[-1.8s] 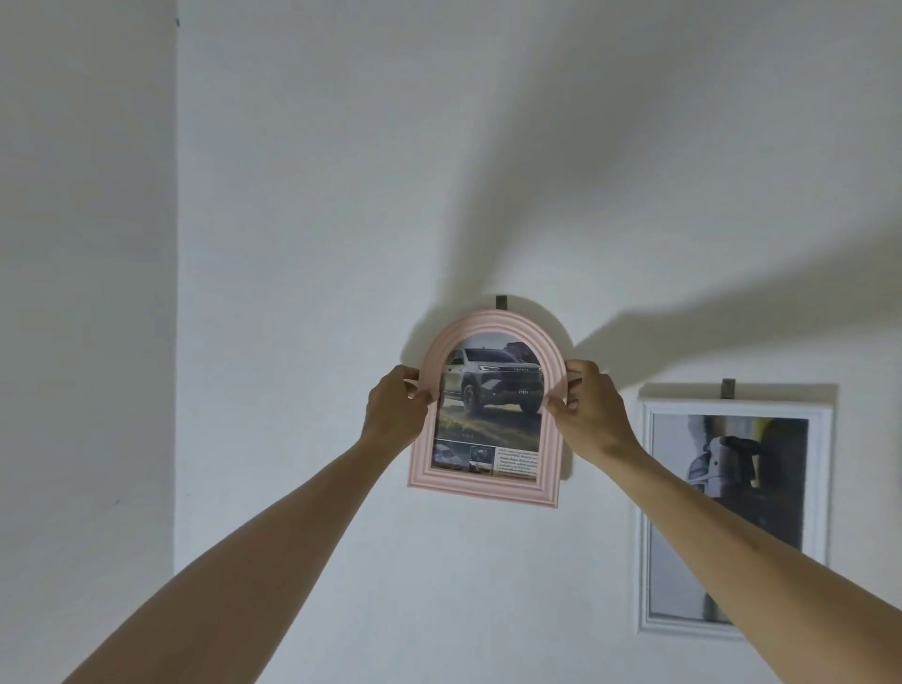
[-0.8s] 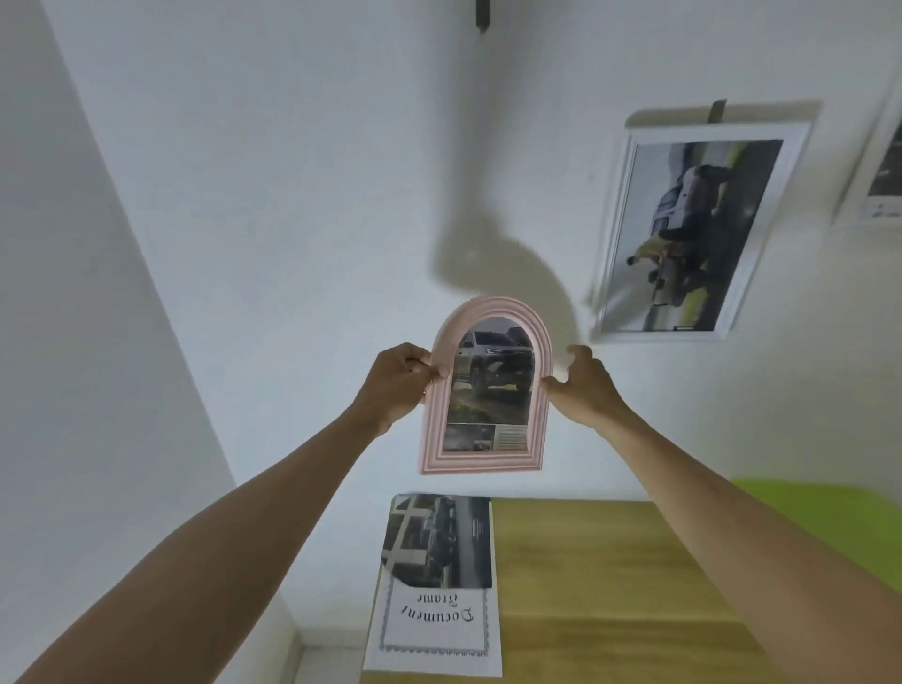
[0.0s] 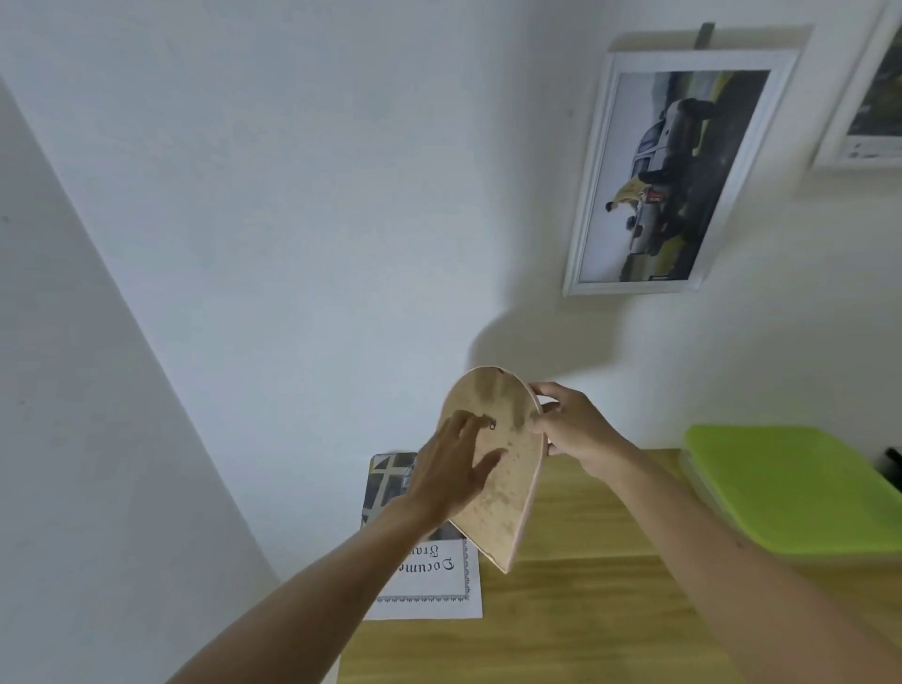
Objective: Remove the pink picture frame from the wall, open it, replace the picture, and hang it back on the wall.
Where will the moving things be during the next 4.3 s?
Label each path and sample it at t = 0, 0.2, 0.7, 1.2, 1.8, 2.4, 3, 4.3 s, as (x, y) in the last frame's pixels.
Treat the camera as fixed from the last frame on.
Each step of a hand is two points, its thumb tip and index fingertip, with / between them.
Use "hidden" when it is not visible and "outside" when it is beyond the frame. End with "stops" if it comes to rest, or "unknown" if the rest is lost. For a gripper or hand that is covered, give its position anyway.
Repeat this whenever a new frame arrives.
pink arched picture frame: (496, 465) (494, 480) (490, 494) (483, 524) (492, 531) (542, 523) (542, 531) (553, 546)
stained arched backing board: (496, 465) (494, 480) (490, 493) (481, 523) (492, 529) (566, 499) (617, 511) (662, 507)
arched silver truck picture with dashboard print on reverse: hidden hidden hidden hidden hidden hidden (547, 518) (569, 533)
left hand: (504, 449)/(488, 424) (461, 440)/(444, 395) (447, 467)/(444, 425) (440, 488)/(448, 445) (440, 512)/(436, 471) (518, 503)/(509, 469) (532, 537)/(506, 497) (539, 549)/(510, 515)
right hand: (533, 424)/(517, 392) (551, 435)/(529, 401) (533, 436)/(513, 397) (516, 443)/(512, 437) (537, 479)/(541, 469) (618, 498)/(611, 502) (669, 505)/(653, 480) (625, 541)/(619, 528)

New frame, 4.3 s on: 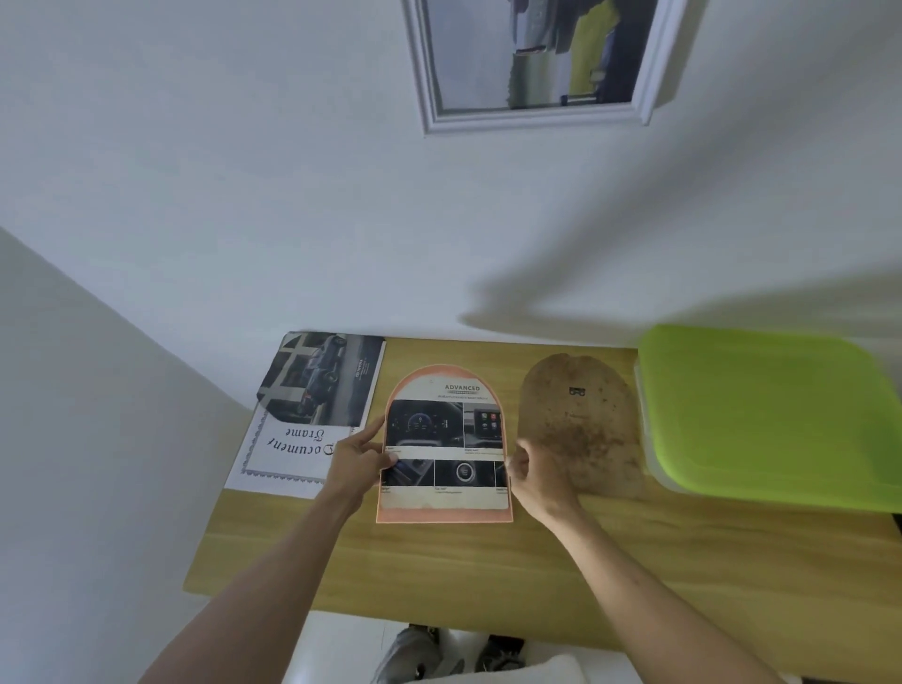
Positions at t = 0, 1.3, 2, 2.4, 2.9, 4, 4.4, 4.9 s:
arched silver truck picture with dashboard print on reverse: (444, 443) (431, 442) (491, 485) (602, 568) (722, 600) (724, 596) (711, 571) (711, 571)
left hand: (394, 459)/(380, 418) (410, 465)/(388, 442) (440, 478)/(438, 470) (537, 546)/(538, 549) (652, 581)/(651, 580) (685, 595)/(667, 541) (561, 525)/(539, 490) (355, 444)/(340, 427)
right hand: (507, 457)/(515, 440) (459, 460)/(475, 439) (525, 519)/(535, 489) (657, 587)/(664, 559) (778, 615)/(782, 586) (752, 602)/(760, 568) (627, 539)/(629, 504) (405, 460)/(411, 431)

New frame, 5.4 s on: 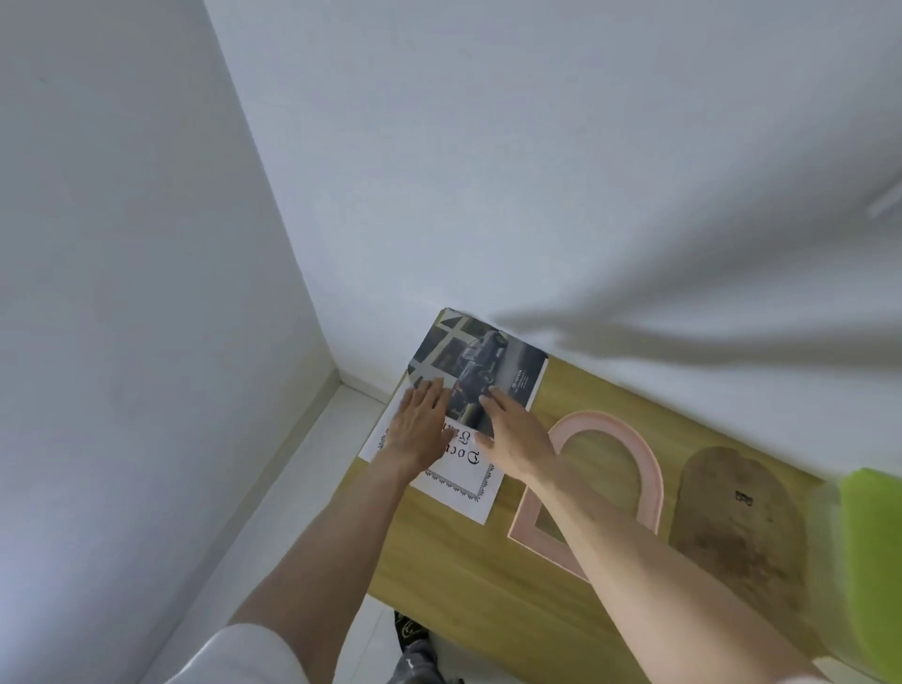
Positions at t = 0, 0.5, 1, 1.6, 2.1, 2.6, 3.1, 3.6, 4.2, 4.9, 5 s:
stained arched backing board: (741, 536) (741, 536) (741, 536) (741, 536) (741, 536) (741, 536) (741, 536) (741, 536) (738, 538) (705, 509) (687, 491)
arched dark pickup truck picture: (476, 369) (472, 373) (495, 377) (639, 402) (615, 505) (614, 514) (620, 516) (623, 518) (668, 538) stops
left hand: (453, 423)/(445, 380) (451, 428)/(444, 398) (489, 409)/(491, 399) (564, 388)/(563, 376) (554, 463)/(558, 439) (550, 486)/(540, 467) (542, 478)/(533, 477) (536, 478)/(530, 461) (708, 557)/(683, 520) (662, 517)/(663, 499) (648, 505)/(644, 488)
right hand: (475, 428)/(485, 389) (471, 425)/(474, 422) (523, 418)/(513, 391) (693, 431)/(730, 396) (658, 531)/(663, 493) (646, 539)/(653, 514) (646, 537)/(654, 511) (639, 532)/(647, 506) (765, 619)/(795, 598) (767, 586)/(778, 568) (746, 569)/(761, 547)

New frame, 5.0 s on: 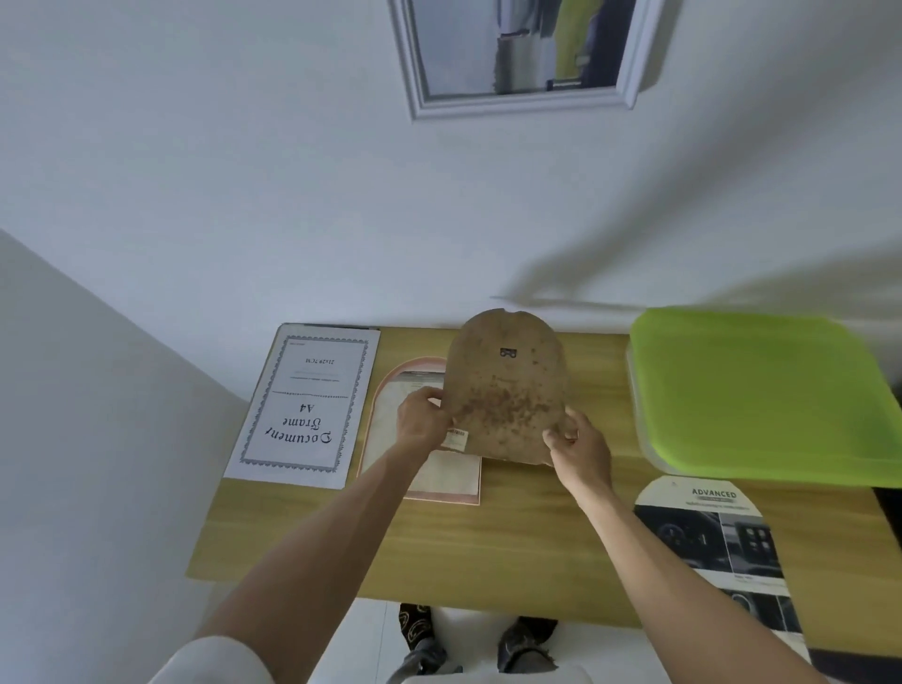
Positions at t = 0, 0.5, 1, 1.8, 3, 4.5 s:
pink arched picture frame: (416, 430) (416, 430) (416, 430) (416, 430) (416, 430) (369, 327)
stained arched backing board: (505, 388) (422, 414) (424, 427) (424, 437) (426, 438) (394, 317)
left hand: (451, 411)/(450, 399) (361, 444)/(363, 426) (356, 476)/(360, 470) (368, 469)/(388, 384) (386, 443)/(409, 373) (340, 321)/(349, 296)
right hand: (550, 428)/(568, 407) (460, 466)/(483, 425) (464, 483)/(480, 455) (459, 489)/(454, 390) (439, 448)/(439, 376) (381, 266)/(417, 228)

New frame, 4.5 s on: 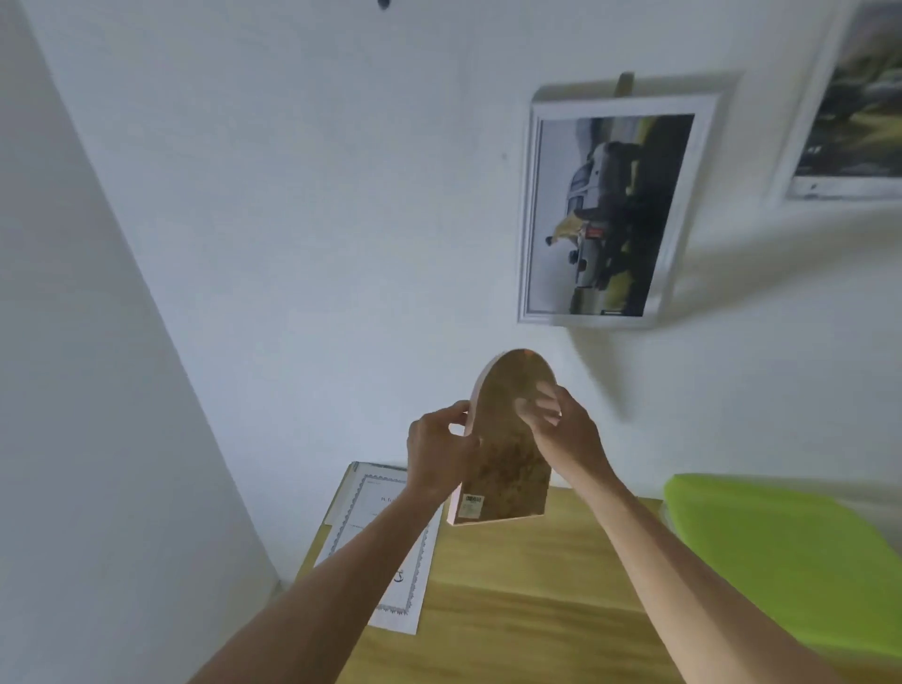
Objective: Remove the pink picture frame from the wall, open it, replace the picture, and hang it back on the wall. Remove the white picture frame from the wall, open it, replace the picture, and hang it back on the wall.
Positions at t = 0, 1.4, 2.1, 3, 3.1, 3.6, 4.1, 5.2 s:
pink arched picture frame: (500, 440) (377, 141) (385, 126) (385, 127) (383, 126) (386, 116) stops
arched dark pickup truck picture: hidden (377, 136) (385, 122) (385, 124) (383, 123) (386, 116) stops
white rectangular picture frame: (610, 213) (610, 213) (610, 213) (610, 213) (610, 213) (610, 213) (610, 213) (553, 321)
left hand: (481, 434)/(490, 417) (299, 64)/(298, 71) (324, 68)/(326, 73) (330, 72)/(319, 53) (330, 70)/(317, 50) (361, 66)/(332, 33) (529, 146)/(500, 109) (494, 298)/(488, 279)
right hand: (518, 399)/(533, 380) (437, 80)/(446, 32) (437, 76)/(436, 18) (441, 92)/(444, 43) (436, 93)/(445, 48) (496, 74)/(533, 23) (662, 150)/(727, 103) (619, 285)/(639, 248)

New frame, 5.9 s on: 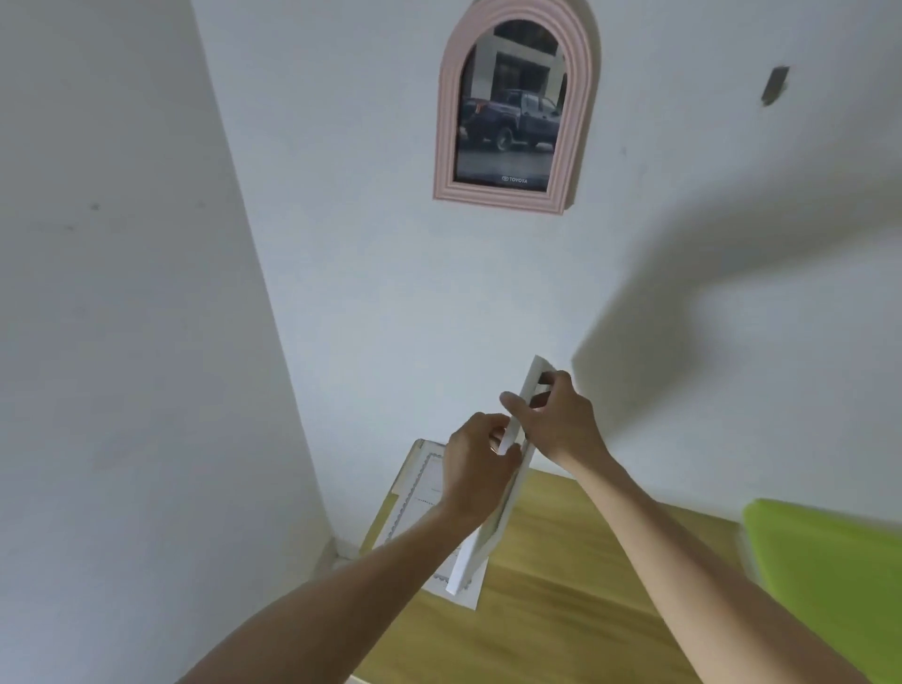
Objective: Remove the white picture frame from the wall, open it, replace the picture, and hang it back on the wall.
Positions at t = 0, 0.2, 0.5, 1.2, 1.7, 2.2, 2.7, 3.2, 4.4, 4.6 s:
white rectangular picture frame: (505, 472) (512, 507) (509, 517) (518, 564) (527, 590) (525, 593) (525, 590) (524, 589) (505, 588) (505, 588)
rectangular brown backing board: hidden (505, 507) (507, 518) (517, 562) (529, 582) (528, 583) (527, 583) (528, 577) (630, 596) (658, 596)
left hand: (516, 450)/(519, 434) (544, 485)/(533, 462) (479, 454)/(449, 417) (467, 495)/(462, 471) (470, 552)/(482, 549) (476, 557)/(481, 546) (501, 629)/(469, 572) (504, 612)/(471, 586) (584, 596)/(572, 590) (620, 599)/(604, 591)
right hand: (507, 392)/(533, 381) (541, 426)/(541, 417) (570, 454)/(557, 433) (586, 551)/(574, 504) (600, 589)/(591, 541) (599, 590)/(581, 559) (582, 605)/(582, 607) (578, 597)/(580, 594) (666, 642)/(672, 621) (693, 648)/(711, 627)

